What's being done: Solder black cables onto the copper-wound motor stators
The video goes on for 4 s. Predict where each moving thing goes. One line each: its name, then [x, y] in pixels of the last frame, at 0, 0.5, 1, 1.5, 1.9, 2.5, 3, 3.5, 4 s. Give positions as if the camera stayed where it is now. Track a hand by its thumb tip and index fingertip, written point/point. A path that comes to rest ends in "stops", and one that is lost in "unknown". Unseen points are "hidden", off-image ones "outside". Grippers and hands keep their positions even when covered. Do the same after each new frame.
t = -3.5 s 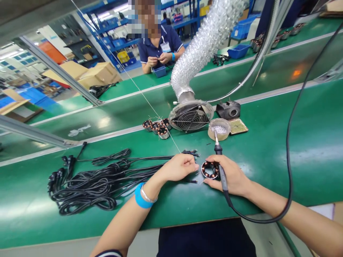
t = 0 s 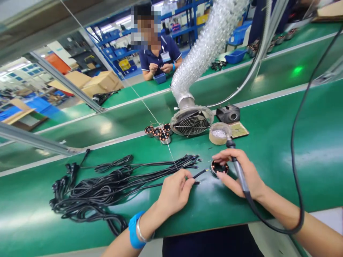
soldering iron with gray handle: [238, 168] [231, 166] [224, 173] [232, 161] [240, 160] [265, 163] [264, 164] [258, 176] [258, 179]
black power cable: [161, 203] [167, 196] [163, 192] [164, 191] [167, 189] stops
thin silver solder wire: [142, 100] [142, 96] [134, 100] [135, 100] [143, 101] [144, 103] stops
left hand: [191, 179]/[191, 182] [206, 161]/[207, 175] [204, 156]/[200, 167] [207, 163]/[204, 171] [203, 160]/[201, 167] [203, 162]/[202, 170] stops
right hand: [218, 171]/[220, 154] [212, 163]/[214, 156] [206, 171]/[208, 167] [214, 158]/[212, 151] [224, 153]/[217, 142] [245, 160]/[238, 156] [242, 161]/[236, 157] [238, 172]/[230, 166] [239, 174]/[229, 168]

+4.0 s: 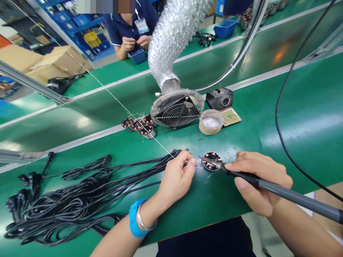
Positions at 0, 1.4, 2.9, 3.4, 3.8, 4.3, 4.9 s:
soldering iron with gray handle: [263, 184] [266, 185] [217, 164] [254, 175] [267, 178] [261, 186] [263, 191]
thin silver solder wire: [107, 89] [109, 89] [97, 87] [106, 87] [107, 90] [110, 90] [111, 91]
right hand: [236, 176]/[226, 170] [240, 178]/[229, 171] [203, 159]/[190, 156] [226, 163]/[221, 148] [238, 173]/[231, 165] [235, 180]/[224, 171] [239, 182]/[227, 174]

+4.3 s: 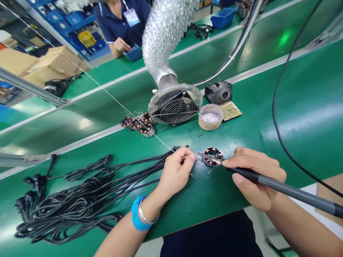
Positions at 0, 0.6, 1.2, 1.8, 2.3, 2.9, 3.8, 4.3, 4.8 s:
soldering iron with gray handle: [262, 179] [264, 184] [266, 177] [217, 166] [222, 168] [226, 161] [275, 177] [273, 193] [281, 197]
left hand: [193, 155]/[192, 163] [193, 154]/[192, 162] [193, 155]/[192, 162] [195, 154]/[193, 164] [200, 157]/[195, 165] [199, 159]/[193, 164] stops
right hand: [236, 174]/[223, 166] [239, 176]/[227, 168] [243, 167]/[241, 154] [202, 156]/[191, 155] [207, 160]/[197, 159] [208, 156]/[204, 148] [243, 170]/[234, 164] [241, 179]/[226, 176] [248, 181]/[235, 176]

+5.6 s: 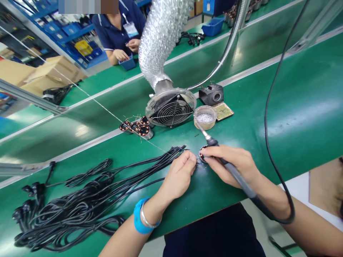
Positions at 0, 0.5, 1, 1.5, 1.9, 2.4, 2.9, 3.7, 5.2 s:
soldering iron with gray handle: [230, 167] [230, 173] [231, 173] [228, 164] [246, 171] [270, 173] [267, 185] [270, 193] [241, 144]
left hand: [195, 155]/[193, 168] [196, 158]/[193, 168] [202, 160]/[195, 167] [198, 158]/[194, 167] [200, 158]/[193, 168] stops
right hand: [209, 157]/[201, 154] [210, 162]/[201, 163] [209, 161]/[205, 159] [207, 155]/[203, 149] [223, 159]/[215, 148] [241, 168]/[232, 164] [238, 177]/[228, 175] [242, 182]/[229, 179] [223, 133]/[218, 125]

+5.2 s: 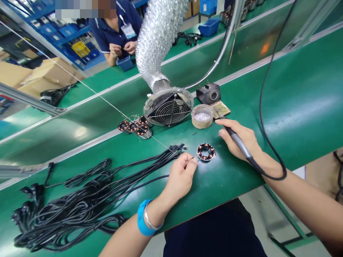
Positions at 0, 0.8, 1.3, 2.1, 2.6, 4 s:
soldering iron with gray handle: [237, 141] [220, 162] [223, 164] [213, 162] [224, 169] [215, 154]
copper-wound motor stator: [206, 152] [206, 152] [207, 153] [209, 162] [211, 167] [216, 183]
copper-wound motor stator: [144, 131] [144, 131] [144, 131] [144, 131] [141, 132] [203, 151]
black power cable: [155, 198] [154, 192] [152, 192] [158, 199] [152, 210] [152, 210]
left hand: [197, 158]/[193, 168] [200, 160]/[194, 162] [192, 154]/[189, 161] [196, 168]/[197, 164] [143, 140]/[143, 135] [189, 154]/[188, 157]
right hand: [220, 130]/[214, 123] [207, 155]/[201, 155] [206, 158]/[202, 154] [201, 153]/[192, 151] [208, 169]/[203, 154] [200, 158]/[200, 144]

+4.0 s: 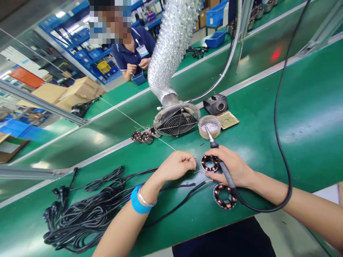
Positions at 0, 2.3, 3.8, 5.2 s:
soldering iron with gray handle: [223, 167] [228, 173] [218, 165] [215, 168]
copper-wound motor stator: [210, 163] [205, 172] [201, 169] [196, 168]
black power cable: hidden [129, 181] [154, 194] [151, 193]
left hand: [197, 165]/[195, 168] [173, 167]/[166, 170] [193, 159]/[195, 170] [193, 162]/[191, 168]
right hand: [208, 170]/[207, 156] [208, 175]/[204, 156] [196, 162]/[196, 152] [198, 159]/[192, 160]

